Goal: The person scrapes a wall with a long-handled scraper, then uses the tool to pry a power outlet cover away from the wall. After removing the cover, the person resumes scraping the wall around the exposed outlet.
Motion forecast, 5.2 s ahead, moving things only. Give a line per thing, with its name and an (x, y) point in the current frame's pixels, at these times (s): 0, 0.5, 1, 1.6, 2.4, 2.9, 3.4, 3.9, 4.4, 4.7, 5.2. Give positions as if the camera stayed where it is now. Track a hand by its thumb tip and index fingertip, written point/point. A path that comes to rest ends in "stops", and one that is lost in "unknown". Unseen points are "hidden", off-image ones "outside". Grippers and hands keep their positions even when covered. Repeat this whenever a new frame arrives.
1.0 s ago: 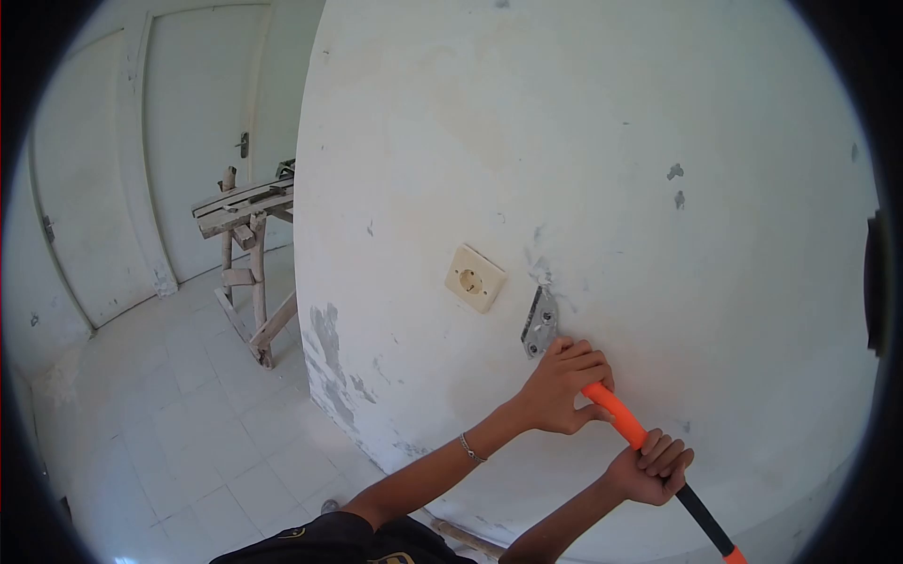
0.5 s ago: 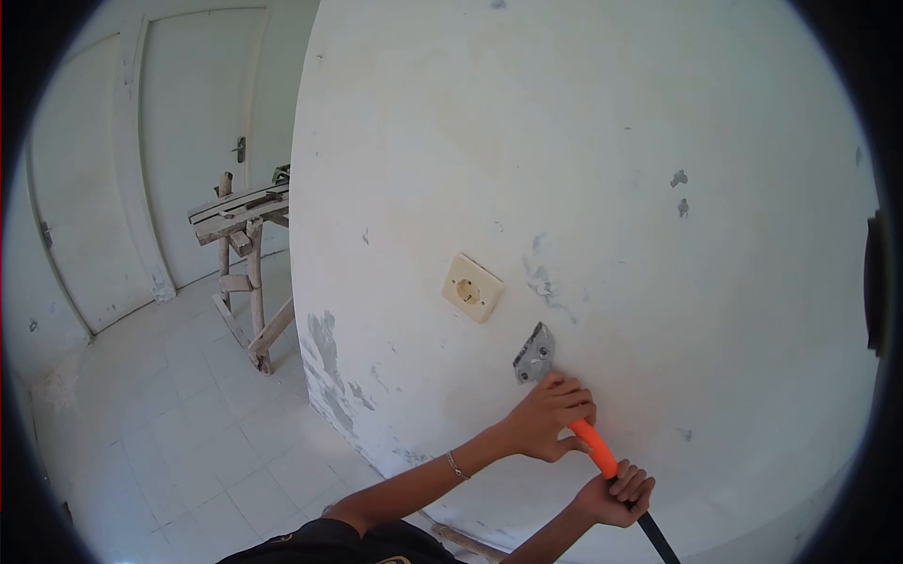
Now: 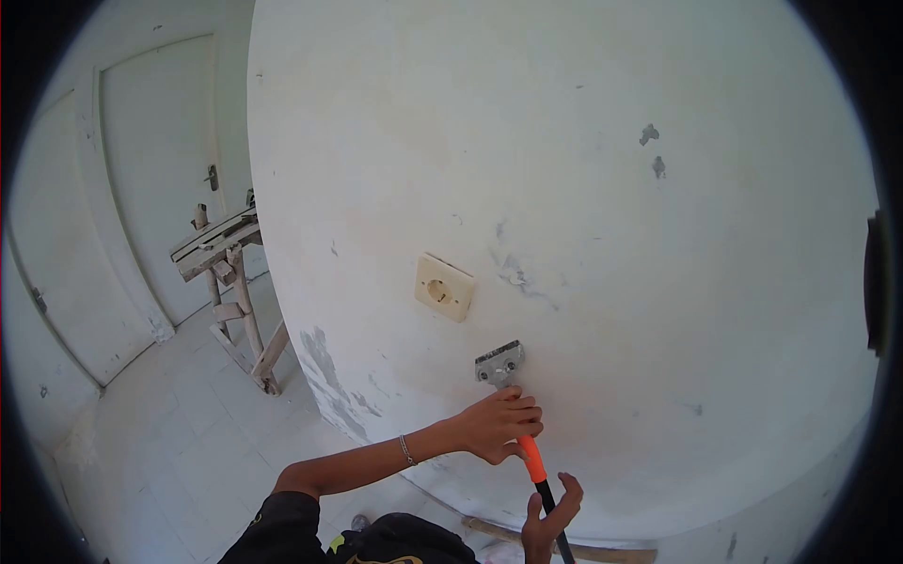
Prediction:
long scraper with orange and black handle: (531, 454) (511, 425) (521, 427) (520, 427) (514, 424) (516, 416) (523, 418) (532, 415) (536, 405) (544, 407) (557, 392)
left hand: (522, 454)/(527, 436) (516, 470)/(518, 433) (532, 476)/(529, 430) (531, 471)/(529, 428) (525, 471)/(532, 435) (528, 464)/(536, 428) (535, 462)/(546, 427) (545, 459)/(550, 419) (557, 453)/(558, 410) (564, 454)/(565, 408) (579, 443)/(582, 392)
right hand: (536, 496)/(555, 483) (512, 485)/(510, 482) (524, 490)/(523, 484) (523, 484)/(521, 482) (519, 485)/(516, 485) (523, 480)/(518, 482) (532, 476)/(529, 474) (544, 475)/(541, 473) (555, 469)/(554, 464) (566, 468)/(563, 464) (593, 456)/(594, 446)

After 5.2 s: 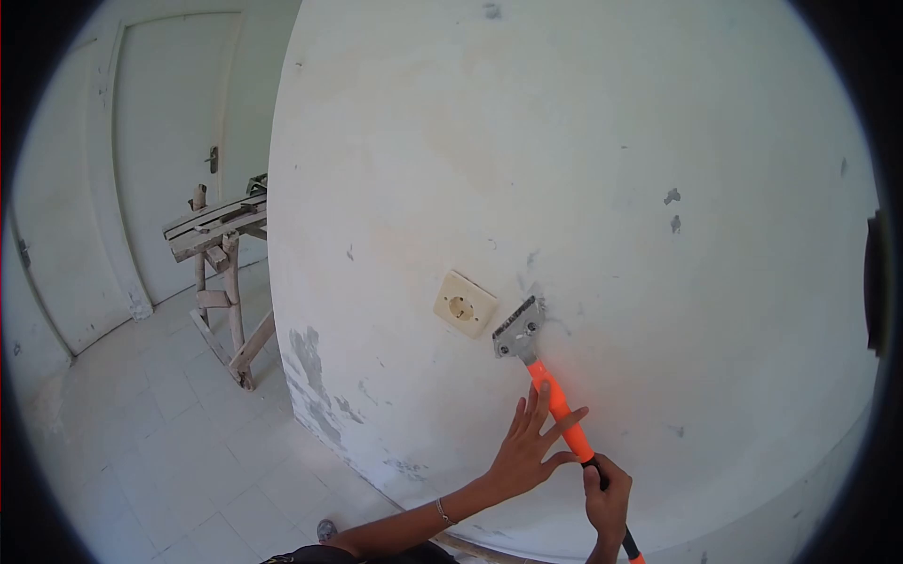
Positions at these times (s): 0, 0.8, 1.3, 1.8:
long scraper with orange and black handle: (560, 409) (553, 402) (547, 434) (517, 441)
left hand: (579, 455)/(586, 409) (570, 458)/(576, 404) (550, 477)/(558, 429) (533, 485)/(538, 440)
right hand: (590, 468)/(589, 459) (592, 461)/(593, 453) (574, 483)/(573, 473) (547, 496)/(547, 490)

